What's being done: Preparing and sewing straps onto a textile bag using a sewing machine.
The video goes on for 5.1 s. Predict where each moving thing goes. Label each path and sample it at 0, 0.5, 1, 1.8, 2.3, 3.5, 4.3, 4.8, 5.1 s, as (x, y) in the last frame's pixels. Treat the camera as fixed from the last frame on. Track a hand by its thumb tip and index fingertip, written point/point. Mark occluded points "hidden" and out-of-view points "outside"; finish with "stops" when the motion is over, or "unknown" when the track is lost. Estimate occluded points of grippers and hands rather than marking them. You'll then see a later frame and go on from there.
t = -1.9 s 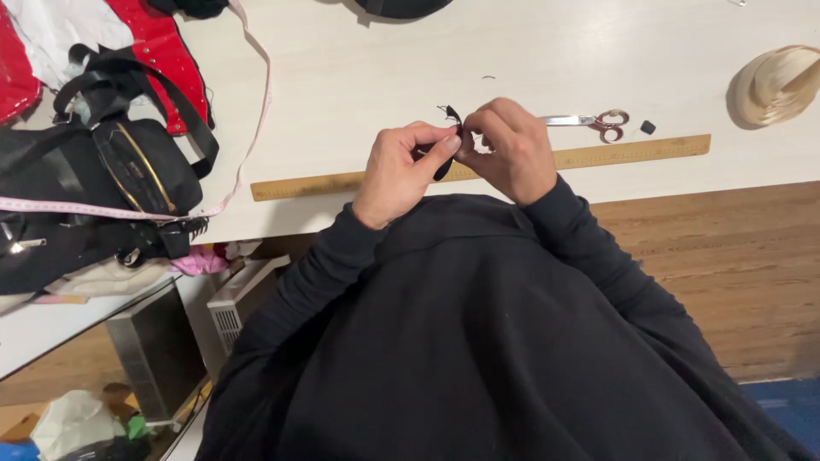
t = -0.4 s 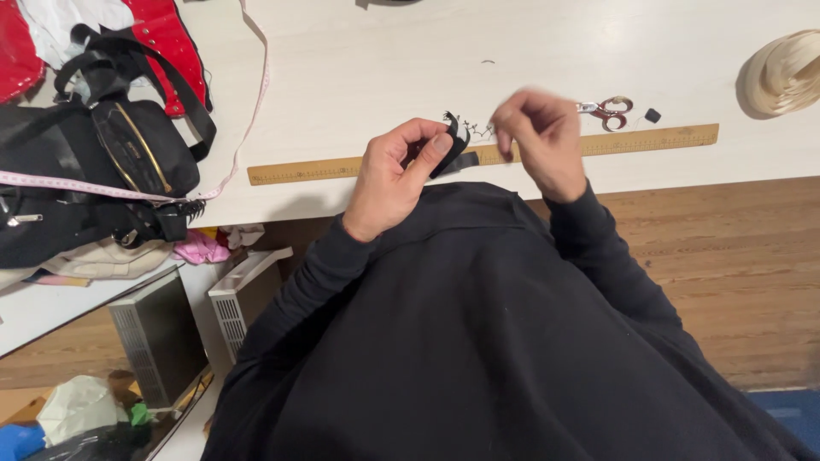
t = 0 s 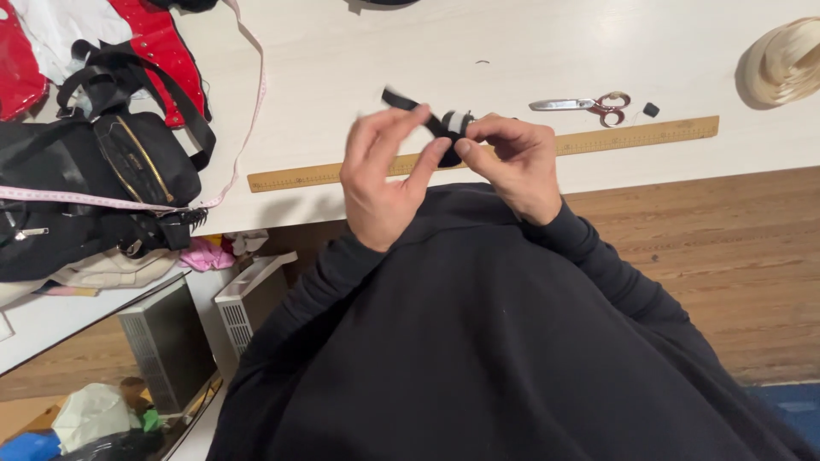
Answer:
black webbing strap: (446, 134) (451, 168) (450, 173) (448, 175) (452, 173) (444, 166) (439, 162) (439, 157) (440, 153)
left hand: (442, 140)/(422, 108) (433, 158)/(431, 151) (433, 154)/(428, 148) (432, 165)/(424, 164) (438, 167)/(432, 162) (430, 173)/(425, 165) (436, 178)/(428, 175) (435, 172)/(429, 170) (424, 169)/(420, 157)
right hand: (463, 147)/(462, 139) (457, 166)/(457, 164) (458, 165)/(456, 165) (454, 175)/(449, 172) (460, 173)/(458, 170) (458, 165)/(461, 159) (451, 175)/(451, 167) (451, 173)/(449, 171) (457, 165)/(456, 163)

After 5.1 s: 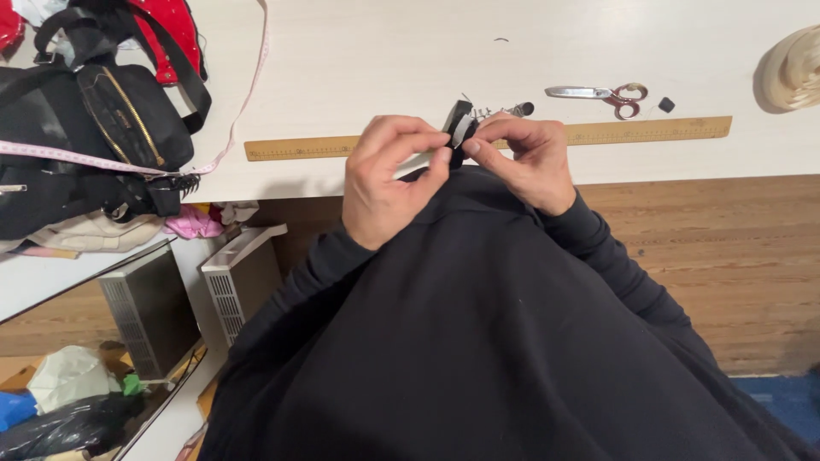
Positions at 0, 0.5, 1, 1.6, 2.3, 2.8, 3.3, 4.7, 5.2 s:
black webbing strap: (459, 133) (450, 135) (449, 138) (456, 125) (459, 132) (445, 140) (461, 146) (432, 125) (423, 111)
left hand: (443, 150)/(440, 137) (445, 155)/(436, 154) (445, 150)/(437, 147) (451, 152)/(445, 148) (444, 135)/(436, 111) (450, 142)/(438, 140) (376, 99)/(384, 97) (449, 81)/(454, 90) (432, 64)/(435, 76)
right hand: (473, 147)/(472, 145) (464, 162)/(464, 156) (461, 158)/(462, 151) (464, 157)/(473, 146) (475, 129)/(472, 134) (463, 146)/(469, 142) (484, 131)/(482, 137) (623, 112)/(622, 100) (629, 122)/(636, 119)

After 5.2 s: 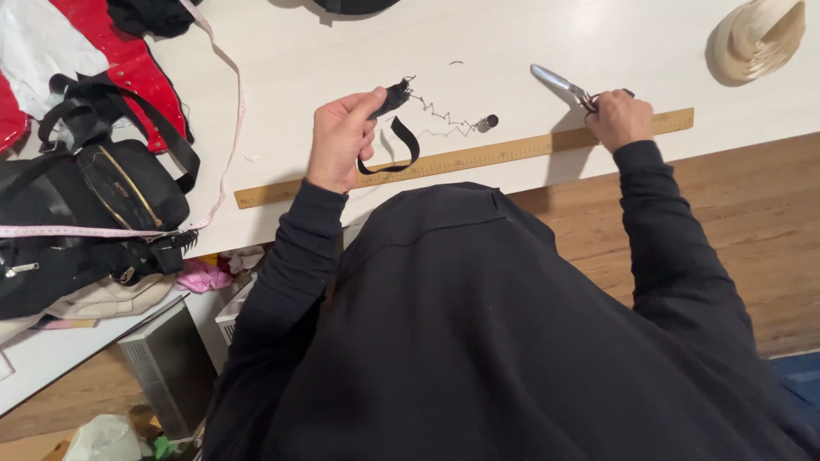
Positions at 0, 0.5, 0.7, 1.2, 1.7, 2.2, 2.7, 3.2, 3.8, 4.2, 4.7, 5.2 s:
black webbing strap: (382, 134) (397, 117) (407, 110) (406, 111) (408, 109) (419, 126) (347, 182) (541, 203) outside outside outside outside
red-handled scissors: (579, 95) (471, 149) (450, 139) (445, 128) (449, 132) (480, 109) (529, 86) (525, 96) stops
left hand: (381, 91)/(388, 101) (406, 81)/(411, 91) (414, 81)/(418, 95) (425, 88)/(425, 102) (426, 86)/(426, 93) (407, 93)/(413, 97) (341, 162)/(349, 159) (562, 206)/(565, 196) outside outside (776, 193)/(759, 175) (730, 283)/(718, 271)
right hand: (596, 113)/(602, 109) (479, 182)/(483, 197) (457, 176)/(461, 189) (445, 162)/(456, 177) (444, 167)/(467, 183) (466, 135)/(468, 155) (529, 107)/(537, 112) (556, 212)/(560, 221) (705, 331)/(705, 333) unknown

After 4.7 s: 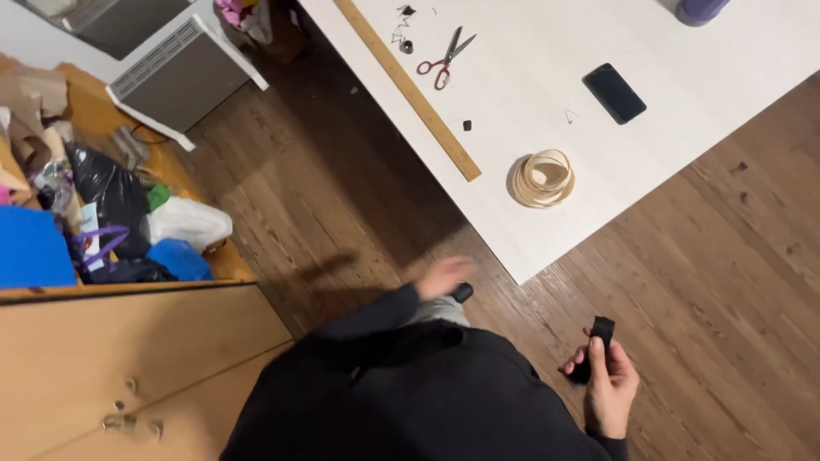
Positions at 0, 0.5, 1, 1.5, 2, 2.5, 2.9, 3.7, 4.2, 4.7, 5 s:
black webbing strap: (593, 348) (639, 344) (716, 405) (554, 365) outside outside outside outside outside outside outside
left hand: (472, 290)/(481, 277) (397, 356)/(404, 345) (411, 349)/(409, 342) (579, 360)/(598, 347) (645, 439)/(660, 451) outside outside outside outside outside outside
right hand: (598, 339)/(585, 332) (656, 357)/(635, 353) (755, 393)/(734, 353) (568, 366)/(553, 347) outside/(536, 454) outside outside outside outside outside outside

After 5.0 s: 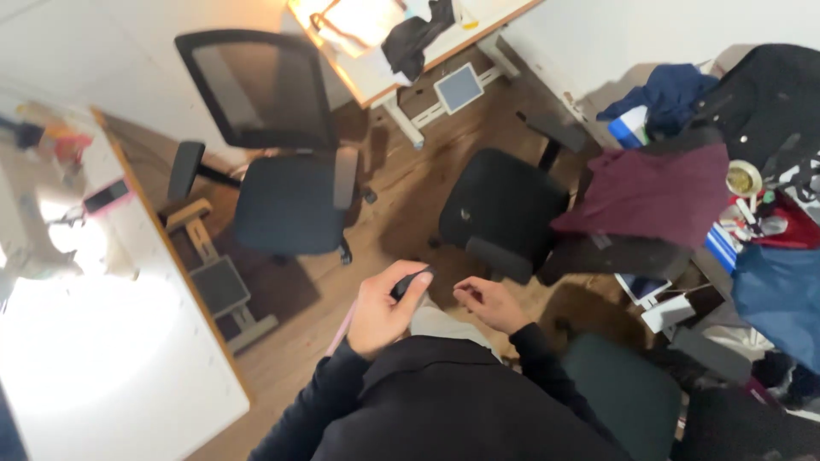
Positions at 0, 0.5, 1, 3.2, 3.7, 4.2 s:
black webbing strap: (406, 284) (388, 111) (391, 28) (456, 129) (480, 135) (494, 106)
left hand: (424, 278)/(424, 273) (396, 105)/(396, 105) (398, 25)/(398, 33) (459, 128)/(453, 124) (480, 135)/(474, 126) (497, 107)/(491, 104)
right hand: (457, 295)/(456, 291) (455, 147)/(457, 149) (461, 101)/(471, 101) unknown

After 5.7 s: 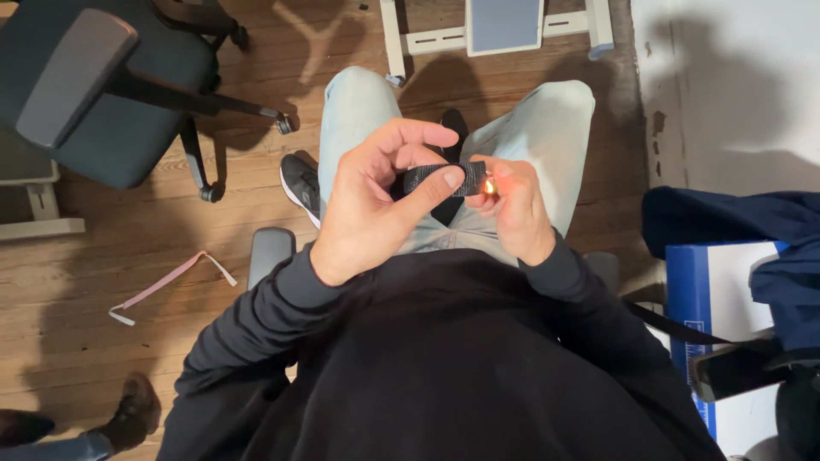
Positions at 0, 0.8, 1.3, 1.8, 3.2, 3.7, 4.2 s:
black webbing strap: (442, 179) (426, 184) (429, 186) (438, 171) outside outside outside
green lighter: (489, 190) (484, 184) (483, 186) (597, 217) hidden hidden hidden
left hand: (455, 179)/(451, 140) (442, 183)/(439, 149) (444, 186)/(441, 152) (436, 167)/(435, 135) outside outside outside
right hand: (499, 166)/(485, 203) (491, 163)/(483, 194) (489, 166)/(482, 197) (595, 227)/(597, 221) outside outside outside

